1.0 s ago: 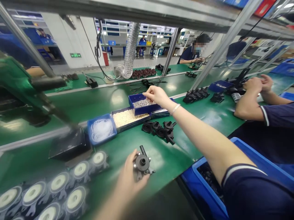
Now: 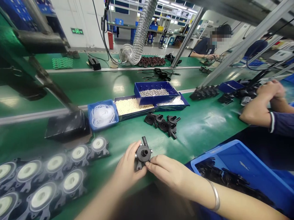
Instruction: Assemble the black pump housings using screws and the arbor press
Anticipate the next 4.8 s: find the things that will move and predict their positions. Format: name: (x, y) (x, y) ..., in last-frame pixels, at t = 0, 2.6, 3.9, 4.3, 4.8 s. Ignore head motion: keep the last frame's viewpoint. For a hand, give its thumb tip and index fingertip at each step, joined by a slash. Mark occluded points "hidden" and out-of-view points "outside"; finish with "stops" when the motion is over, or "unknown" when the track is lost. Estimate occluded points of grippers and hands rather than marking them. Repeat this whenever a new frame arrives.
white pump shaft: hidden (176, 95) (166, 145) (156, 165) (151, 167)
small cream washer: hidden hidden (152, 159) (147, 163) (148, 166)
right hand: (155, 172)/(145, 167) (178, 94)/(179, 94) (174, 142)/(171, 144) (163, 164)/(163, 167) (157, 172)/(156, 177)

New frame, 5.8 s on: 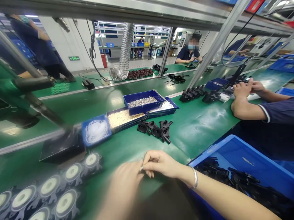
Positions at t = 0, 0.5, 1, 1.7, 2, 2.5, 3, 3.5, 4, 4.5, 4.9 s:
black pump cover with spout: (143, 127) (130, 145) (124, 165) (127, 167) (127, 163) (134, 175) (140, 154) (127, 164) (128, 172) (128, 175) (128, 175)
pump base with white impeller: (91, 161) (91, 161) (91, 161) (91, 161) (91, 161) (91, 161) (121, 173) (128, 179) (125, 183) (122, 185) (123, 189)
white pump shaft: (142, 169) (136, 141) (130, 164) (129, 170) (130, 167) (133, 191) (138, 165) hidden hidden hidden hidden
small cream washer: (136, 172) (132, 168) (128, 163) (128, 169) hidden hidden hidden hidden hidden hidden hidden
left hand: (141, 175)/(142, 164) (125, 160)/(122, 148) (112, 159)/(124, 153) (118, 164)/(127, 155) (128, 165)/(129, 153) (133, 190)/(133, 164) (124, 180)/(124, 155) (137, 186)/(119, 157) (137, 187)/(120, 157) (136, 188)/(129, 168) (137, 189)/(129, 170)
right hand: (144, 164)/(145, 165) (139, 143)/(137, 145) (134, 164)/(134, 168) (137, 175)/(132, 176) (134, 170)/(132, 170) (137, 170)/(127, 169) (142, 150)/(142, 151) (125, 164)/(131, 158) (123, 179)/(125, 173) (125, 179)/(134, 174) (125, 180)/(134, 174)

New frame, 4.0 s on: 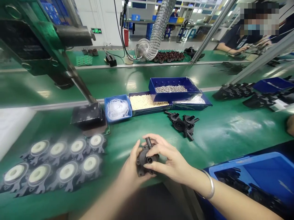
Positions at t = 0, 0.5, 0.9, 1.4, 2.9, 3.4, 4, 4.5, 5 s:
black pump cover with spout: (147, 156) (146, 159) (146, 161) (145, 164) (75, 119) (119, 131) (156, 141) (155, 144) (155, 144)
pump base with white impeller: (145, 166) (143, 167) (144, 171) (142, 174) (74, 128) hidden hidden (155, 152) (155, 152)
press lever with red knob: (73, 12) (73, 12) (73, 12) (73, 12) hidden outside stops
small silver screws: hidden hidden hidden hidden hidden (177, 86) (177, 80) (152, 127) (148, 136)
left hand: (154, 173)/(139, 141) (153, 173)/(149, 154) (152, 174)/(148, 155) (155, 180)/(148, 158) (90, 131)/(79, 113) unknown
right hand: (147, 163)/(148, 158) (145, 163)/(155, 161) (146, 164)/(155, 161) (146, 170)/(154, 161) unknown

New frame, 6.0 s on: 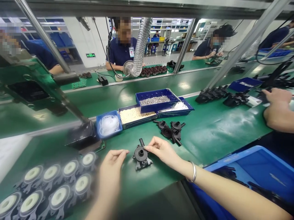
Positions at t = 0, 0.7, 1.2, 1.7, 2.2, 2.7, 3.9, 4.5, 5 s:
small silver screws: (144, 147) (147, 153) (147, 152) (133, 156) hidden hidden (148, 152) stops
small silver screws: hidden hidden hidden hidden hidden hidden (152, 97) (150, 93) (158, 130)
left hand: (125, 151)/(123, 152) (131, 161)/(137, 159) (134, 165)/(138, 158) (134, 157)/(131, 146) (143, 164)/(125, 143) (143, 166)/(130, 145) (131, 152)/(134, 146) (132, 150)/(131, 147) (137, 150)/(143, 150)
right hand: (145, 146)/(151, 149) (151, 155)/(149, 155) (152, 138)/(146, 132) (141, 138)/(131, 137) (139, 144)/(120, 143) (134, 144)/(119, 144) (152, 100)/(152, 99) (150, 93)/(152, 95) (159, 131)/(160, 132)

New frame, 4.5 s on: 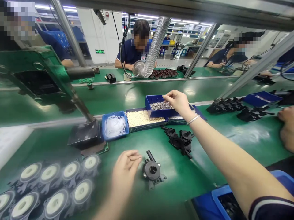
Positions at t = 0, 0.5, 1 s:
small silver screws: (164, 97) (173, 141) (157, 177)
left hand: (139, 158)/(138, 154) (145, 160)/(152, 160) (146, 159)/(152, 161)
right hand: (163, 97)/(165, 99) (174, 142)/(174, 143) (161, 181)/(160, 183)

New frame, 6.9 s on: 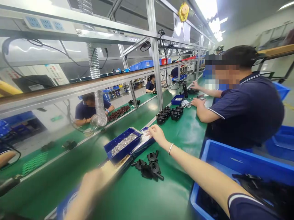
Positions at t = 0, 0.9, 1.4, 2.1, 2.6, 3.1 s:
white pump shaft: (148, 130) hidden hidden outside outside hidden
right hand: (148, 127)/(148, 129) outside outside outside outside outside

